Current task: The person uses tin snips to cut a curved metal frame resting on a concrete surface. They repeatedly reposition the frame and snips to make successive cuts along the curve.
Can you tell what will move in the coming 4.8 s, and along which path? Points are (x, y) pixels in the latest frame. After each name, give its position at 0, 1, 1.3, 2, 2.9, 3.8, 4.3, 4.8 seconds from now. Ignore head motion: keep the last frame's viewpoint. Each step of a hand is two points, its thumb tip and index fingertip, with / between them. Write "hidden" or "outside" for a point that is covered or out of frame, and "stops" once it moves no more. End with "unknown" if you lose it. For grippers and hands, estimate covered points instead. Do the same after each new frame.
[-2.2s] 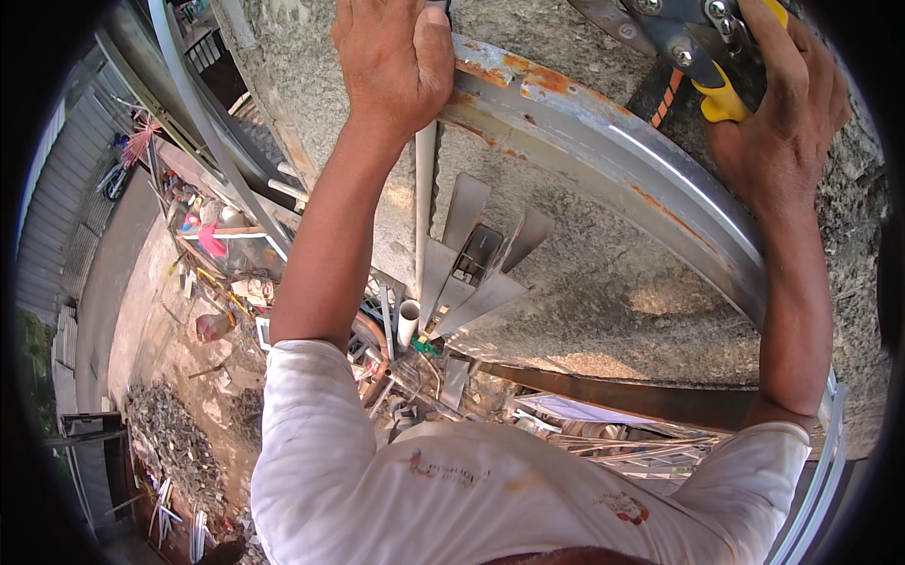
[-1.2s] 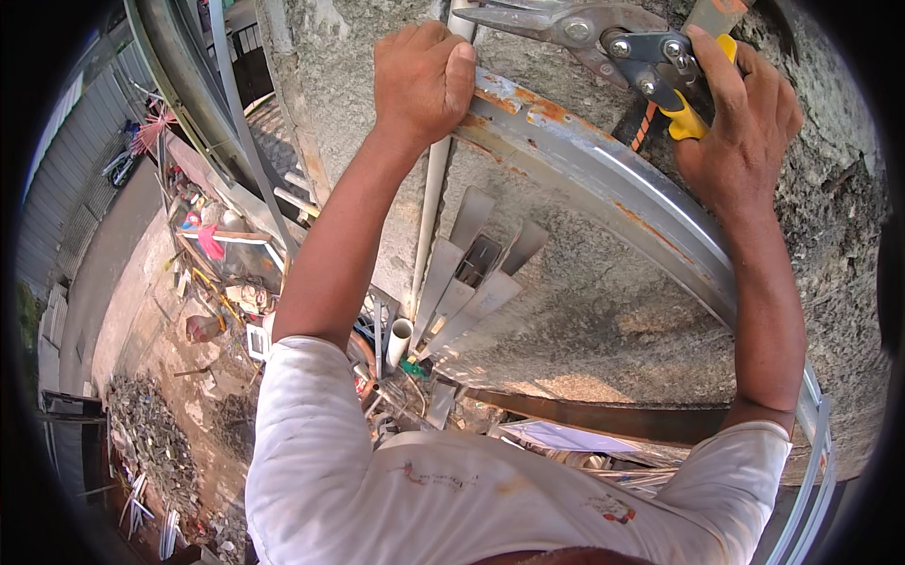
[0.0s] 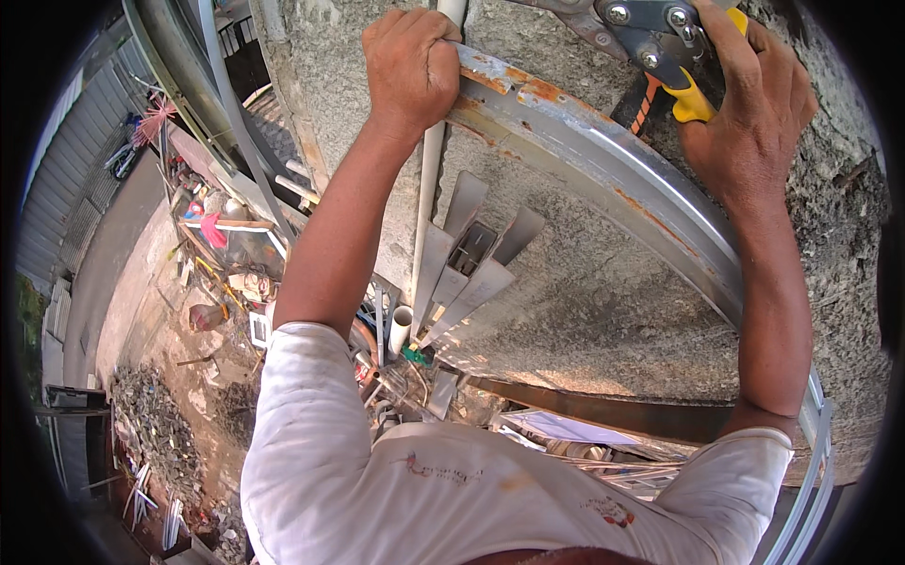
yellow-handled tin snips: (651, 31) (655, 41) (662, 37) (653, 43) (777, 143) (555, 234) (551, 224) (550, 214)
rusty grey metal channel frame: (629, 172) (634, 180) (635, 176) (634, 176) (642, 187) (665, 197) (660, 196) (648, 184)
left hand: (439, 42)/(451, 39) (443, 40)/(458, 42) (443, 45)/(449, 48) (450, 48)/(459, 54) (439, 43)/(452, 48) (448, 43)/(460, 47) (447, 42)/(459, 46) (523, 395)/(523, 338)
right hand: (695, 76)/(706, 10) (695, 67)/(698, 2) (676, 63)/(705, 5) (715, 97)/(693, 9) (701, 239)/(763, 89) (548, 332)/(546, 260) (538, 316)/(540, 246) (529, 296)/(560, 239)

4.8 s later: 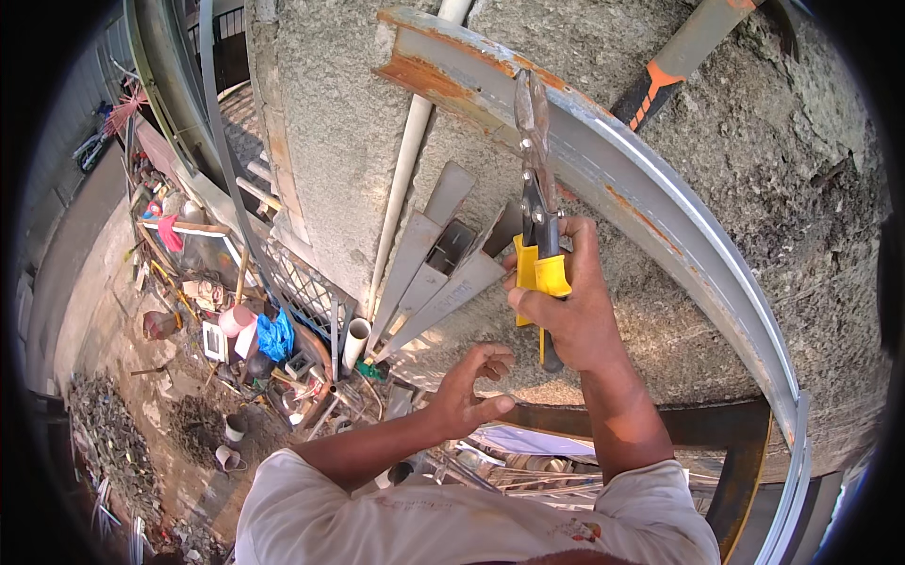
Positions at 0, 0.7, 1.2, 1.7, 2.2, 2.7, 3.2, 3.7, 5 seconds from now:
yellow-handled tin snips: (537, 209) (545, 203) (542, 203) (523, 218) (496, 358) (681, 246) (649, 193) (637, 184) (640, 173)
left hand: (506, 402)/(501, 343) (563, 342)/(553, 284) (549, 342)/(540, 283) (547, 337)/(532, 285) (465, 436)/(467, 365) (442, 430)/(442, 409) (479, 342)/(484, 307) (634, 236)/(660, 170) (666, 177)/(689, 141)
right hand: (515, 294)/(545, 236) (530, 312)/(537, 264) (526, 308)/(532, 263) (505, 308)/(515, 264) (485, 430)/(493, 374) (735, 320)/(758, 252) (738, 278)/(725, 174) (753, 255)/(711, 151) (730, 259)/(811, 172)

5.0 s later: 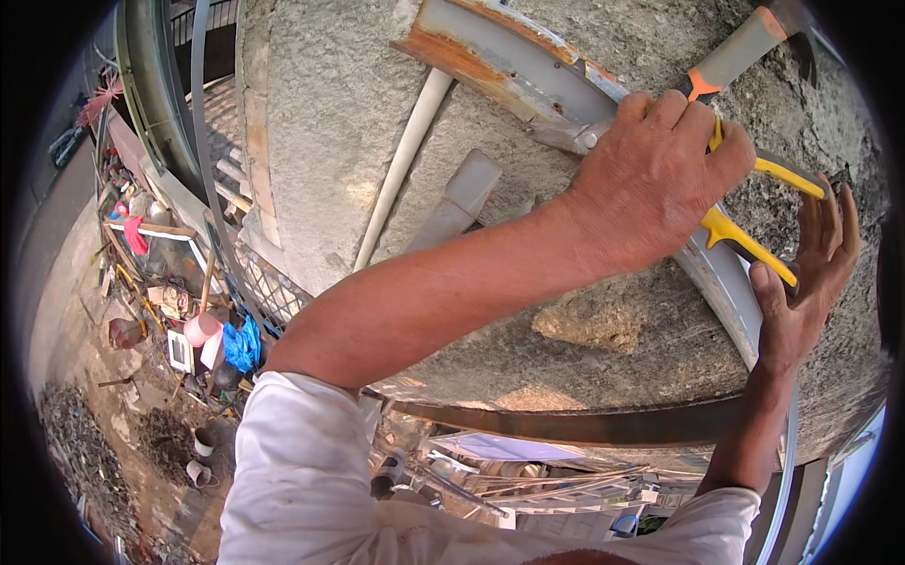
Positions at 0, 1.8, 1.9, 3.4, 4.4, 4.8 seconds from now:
yellow-handled tin snips: (679, 177) (687, 193) (686, 192) (691, 191) (687, 198) (684, 195)
left hand: (700, 182)/(729, 149) (725, 196)/(731, 160) (723, 197)/(729, 160) (742, 189)/(735, 170) (751, 210)/(755, 176) (753, 218)/(759, 175)
right hand: (763, 260)/(828, 184) (832, 359)/(831, 194) (829, 364)/(831, 198) (845, 327)/(853, 218) (843, 361)/(858, 249) (850, 331)/(852, 252)

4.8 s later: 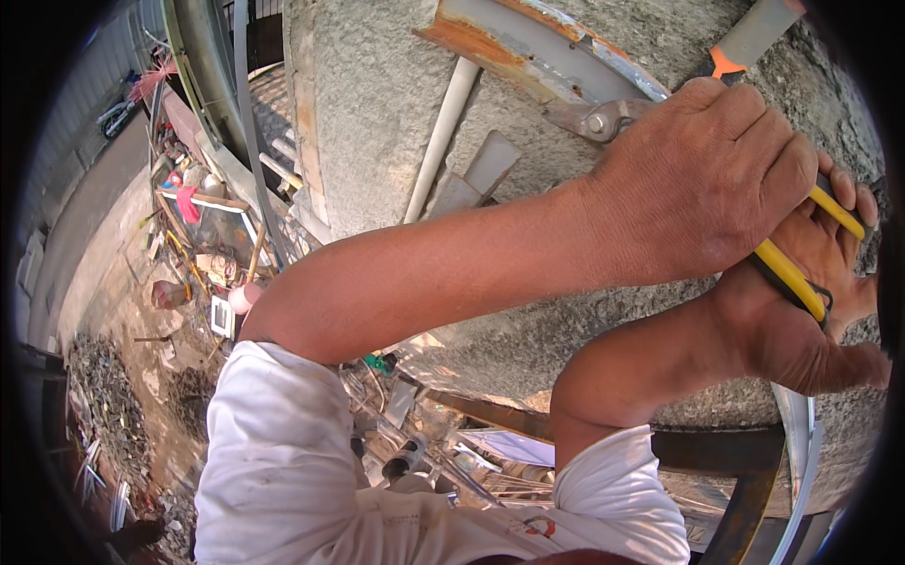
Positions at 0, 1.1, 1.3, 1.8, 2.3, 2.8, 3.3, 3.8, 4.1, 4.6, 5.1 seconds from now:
yellow-handled tin snips: (700, 177) (598, 223) (526, 279) (509, 335) (554, 317) (608, 362) (803, 446) (847, 320) (853, 227) (844, 243) (848, 244)
rusty grey metal channel frame: (619, 85) (619, 85) (619, 85) (619, 85) (619, 85) (619, 85) (677, 165) stops
left hand: (778, 208)/(783, 157) (703, 362)/(729, 334) (550, 395)/(588, 402) (497, 403)/(540, 434) (518, 397)/(563, 452) (512, 352)/(595, 394) (468, 49)/outside (454, 49)/outside outside outside outside

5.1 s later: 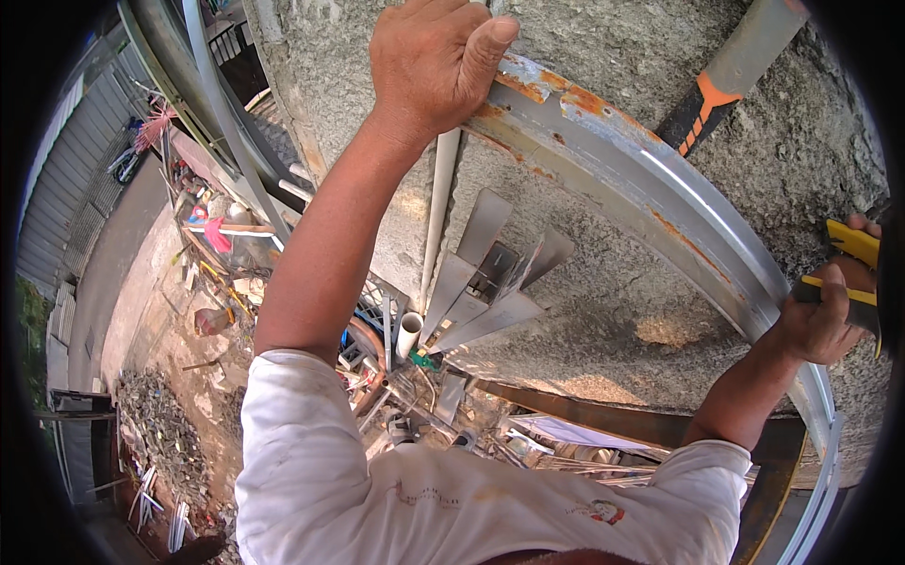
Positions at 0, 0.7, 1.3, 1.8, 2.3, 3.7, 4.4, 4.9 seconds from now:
yellow-handled tin snips: (858, 268) (879, 289) (881, 286) hidden hidden (541, 411) (515, 420) (556, 397)
rusty grey metal channel frame: (672, 195) (678, 210) (683, 202) (684, 206) (679, 205) (686, 200) (690, 205) (678, 199)
left hand: (505, 17)/(471, 45) (497, 17)/(490, 24) (492, 24)/(483, 28) (496, 16)/outside (503, 10)/outside (467, 15)/outside (468, 13)/outside (380, 207)/(347, 150)
right hand: (838, 278)/(838, 254) (832, 285)/(882, 272) (834, 282)/(879, 262) (835, 281)/(882, 262) unknown

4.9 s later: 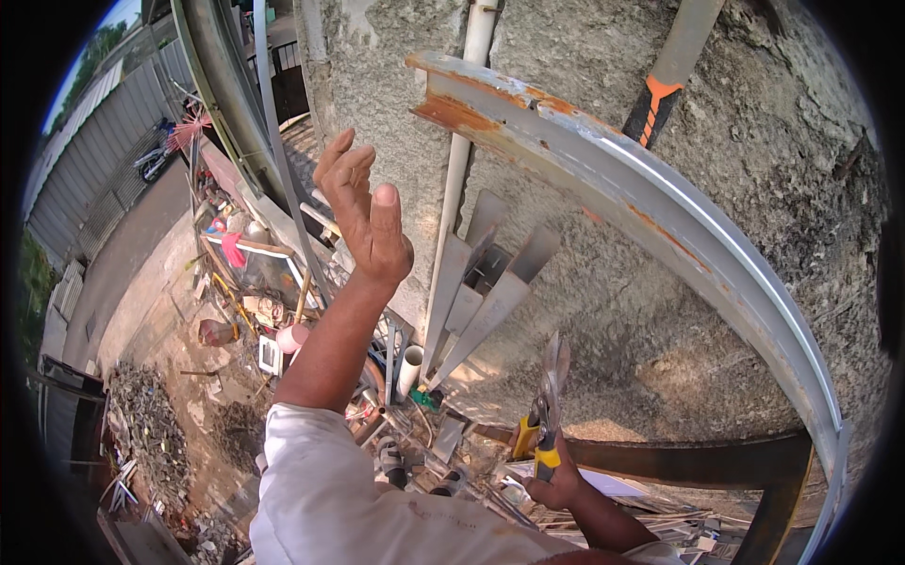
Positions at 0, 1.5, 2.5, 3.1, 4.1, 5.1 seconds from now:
yellow-handled tin snips: (546, 410) (375, 274) (414, 141) (369, 341) (488, 416) (532, 460)
left hand: (391, 189)/(370, 146) (362, 347)/(391, 274) (355, 180)/(365, 162) (362, 372)/(367, 360) (483, 451)/(477, 428) (408, 193)/(435, 172)
right hand: (519, 481)/(521, 428) (316, 344)/(386, 277) (364, 194)/(395, 166) (361, 372)/(384, 336) (458, 457)/(481, 419) (508, 493)/(525, 472)

